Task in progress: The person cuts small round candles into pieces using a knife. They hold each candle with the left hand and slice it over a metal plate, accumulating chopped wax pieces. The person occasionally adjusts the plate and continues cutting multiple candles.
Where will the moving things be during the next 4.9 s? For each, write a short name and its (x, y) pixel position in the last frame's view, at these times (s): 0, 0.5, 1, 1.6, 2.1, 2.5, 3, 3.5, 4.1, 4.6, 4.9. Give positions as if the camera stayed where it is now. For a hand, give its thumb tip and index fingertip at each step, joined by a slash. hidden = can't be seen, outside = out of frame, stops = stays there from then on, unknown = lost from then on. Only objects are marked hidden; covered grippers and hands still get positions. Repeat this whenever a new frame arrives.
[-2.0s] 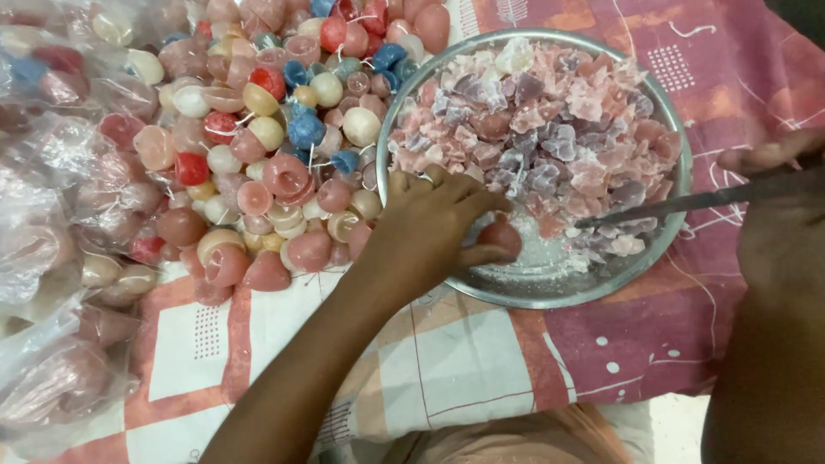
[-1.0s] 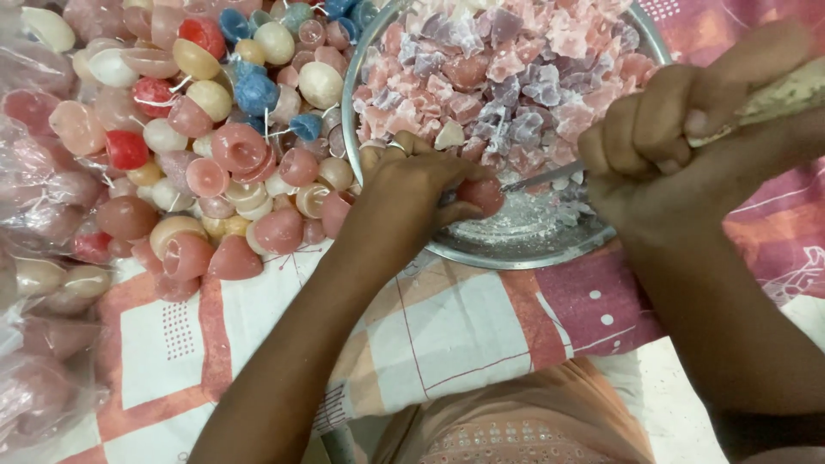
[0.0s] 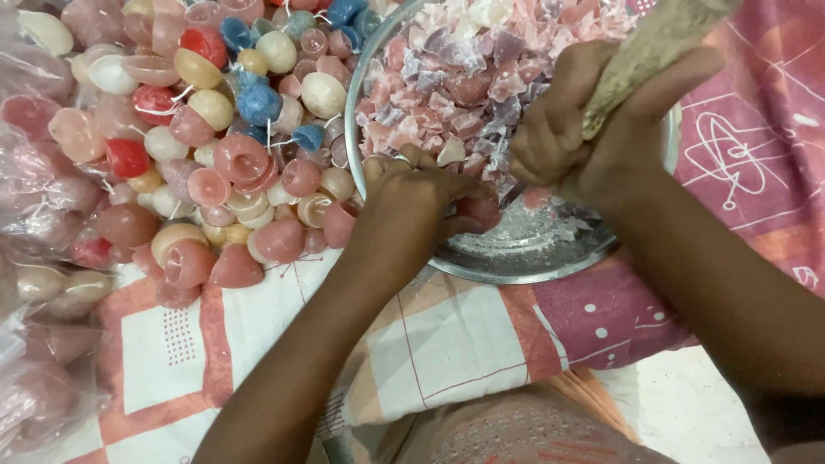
long knife with pale worn handle: (586, 133) (663, 137) (679, 212) (666, 133) (685, 193) (685, 191) (658, 212) (631, 163) (669, 198) (658, 172) (614, 189)
right hand: (710, 69)/(582, 143) (824, 119)/(675, 165) outside/(668, 194) (812, 116)/(659, 141) outside/(700, 173) (729, 192)/(713, 203) (703, 211)/(683, 225) (711, 123)/(678, 184) (791, 201)/(703, 202) (796, 176)/(666, 187) (770, 173)/(618, 183)

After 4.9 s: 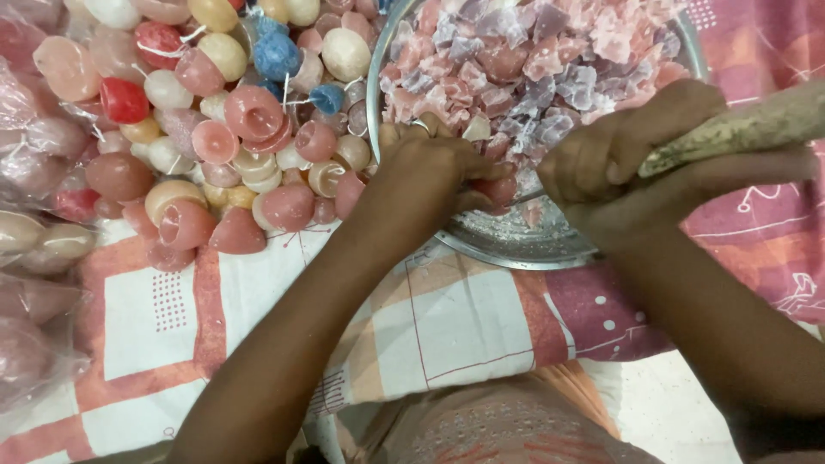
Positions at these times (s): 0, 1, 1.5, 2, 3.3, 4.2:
long knife with pale worn handle: (641, 169) (623, 156) (693, 190) (696, 220) (662, 79) (701, 183)
right hand: (802, 160)/(644, 164) (747, 157)/(611, 152) outside/(688, 194) outside/(683, 212) (772, 56)/(654, 105) outside/(697, 169)

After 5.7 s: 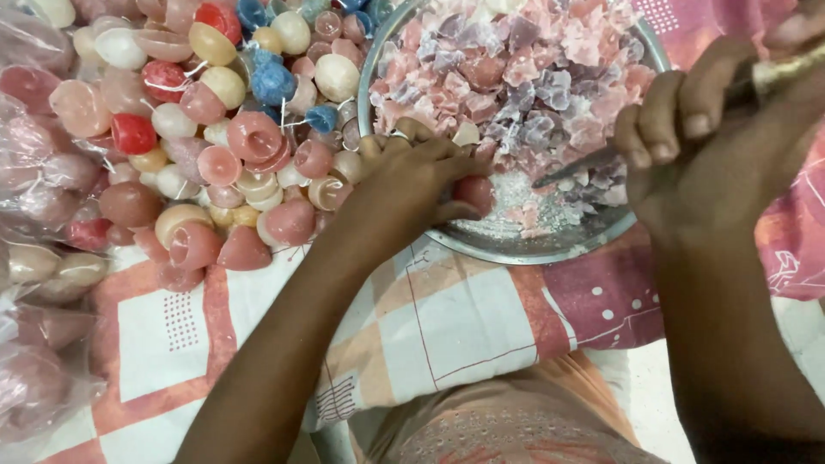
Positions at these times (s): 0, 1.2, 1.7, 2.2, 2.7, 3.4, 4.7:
long knife with pale worn handle: (722, 97) (602, 141) (549, 144) (535, 140) (590, 95) (646, 130) (627, 178)
small round pink candle: (470, 195) (481, 191) (481, 187) stops
left hand: (476, 218)/(489, 167) (479, 202)/(488, 179) (476, 197)/(486, 178) (478, 191)/(487, 179) (486, 191)/(486, 168) (482, 204)/(486, 163) (478, 208)/(484, 161)
right hand: (802, 119)/(697, 127) (733, 137)/(590, 148) (610, 143)/(543, 133) (572, 135)/(523, 136) (659, 70)/(584, 97) (754, 125)/(634, 167) (745, 204)/(614, 179)

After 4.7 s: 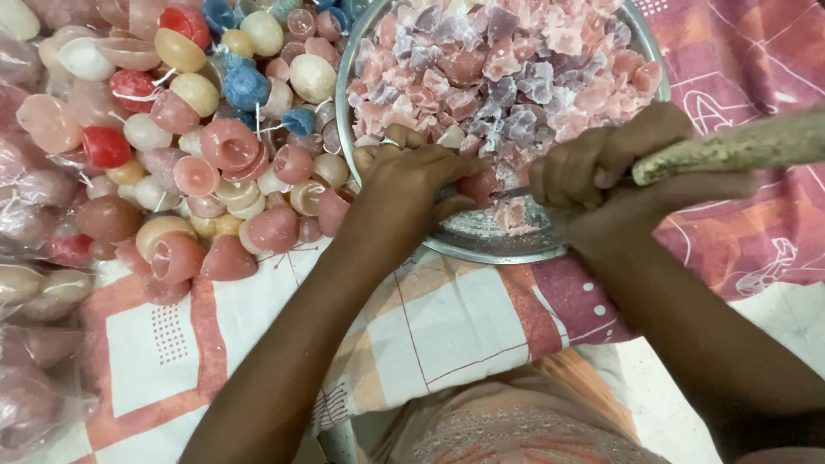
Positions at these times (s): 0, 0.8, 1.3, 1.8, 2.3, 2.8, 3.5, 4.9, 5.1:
long knife with pale worn handle: (632, 175) (603, 102) (684, 158) (743, 124) (734, 72) (738, 60) (706, 121) (687, 118) (665, 140)
small round pink candle: (477, 186) (474, 185) (479, 179) (473, 173) (473, 183) (475, 181) (484, 171) stops
left hand: (476, 210)/(480, 161) (474, 206)/(475, 153) (479, 205)/(481, 157) (481, 196)/(472, 151) (469, 205)/(481, 163) (467, 207)/(486, 157) (485, 199)/(480, 150) (488, 187)/(499, 136) (485, 190)/(483, 145)
right hand: (761, 201)/(618, 176) (682, 73)/(588, 115) (764, 134)/(707, 126) (788, 102)/(761, 104) (749, 59)/(733, 63) (822, 46)/(772, 22) (823, 99)/(696, 127) outside/(692, 109) (811, 162)/(672, 133)

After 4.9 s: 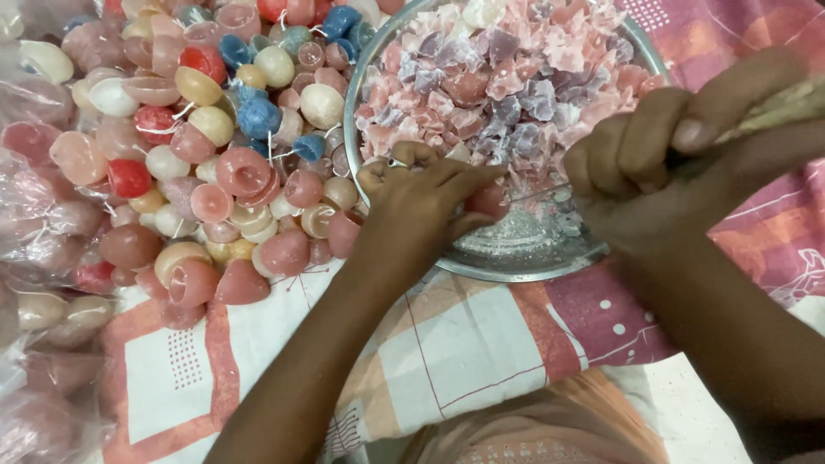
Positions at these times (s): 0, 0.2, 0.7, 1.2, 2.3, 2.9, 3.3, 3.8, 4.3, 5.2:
long knife with pale worn handle: (683, 152) (663, 174) (621, 164) (664, 167) (610, 182) (761, 125) (682, 160) (639, 151) (578, 175) (703, 187)
left hand: (491, 221)/(499, 173) (488, 224)/(484, 181) (483, 224)/(480, 183) (496, 228)/(497, 188) (505, 220)/(497, 167) (513, 233)/(514, 174) (508, 238)/(503, 191) (503, 236)/(501, 187) (520, 211)/(514, 192) (508, 232)/(524, 176)
right hand: outside/(687, 144) (813, 194)/(669, 167) (744, 173)/(628, 154) (824, 166)/(670, 160) (651, 178)/(591, 169) outside/(778, 155) outside/(689, 144) (769, 153)/(637, 140) (619, 169)/(570, 163) outside/(703, 170)

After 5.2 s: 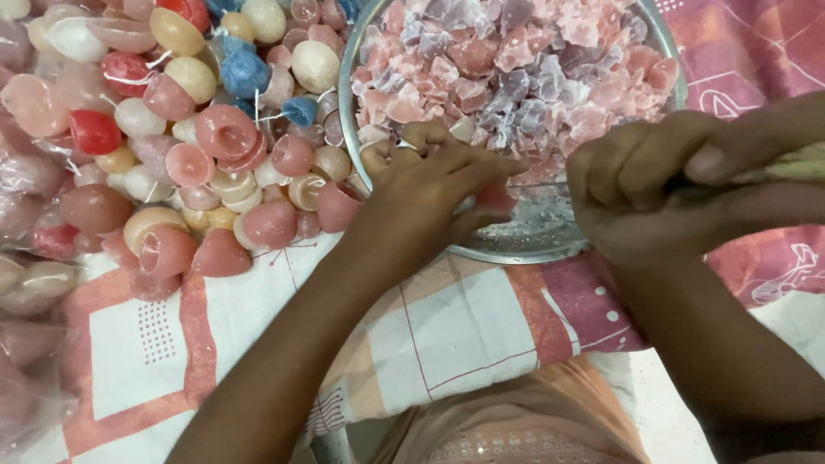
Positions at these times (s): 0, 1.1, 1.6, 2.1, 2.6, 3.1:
long knife with pale worn handle: (703, 184) (740, 165) (685, 158) (677, 159) (691, 176) (688, 186)
left hand: (501, 220)/(523, 162) (489, 215)/(498, 170) (503, 205)/(496, 161) stops
right hand: outside/(706, 168) outside/(719, 185) (820, 189)/(679, 162) (813, 175)/(671, 154) outside/(726, 158) (762, 199)/(647, 172)

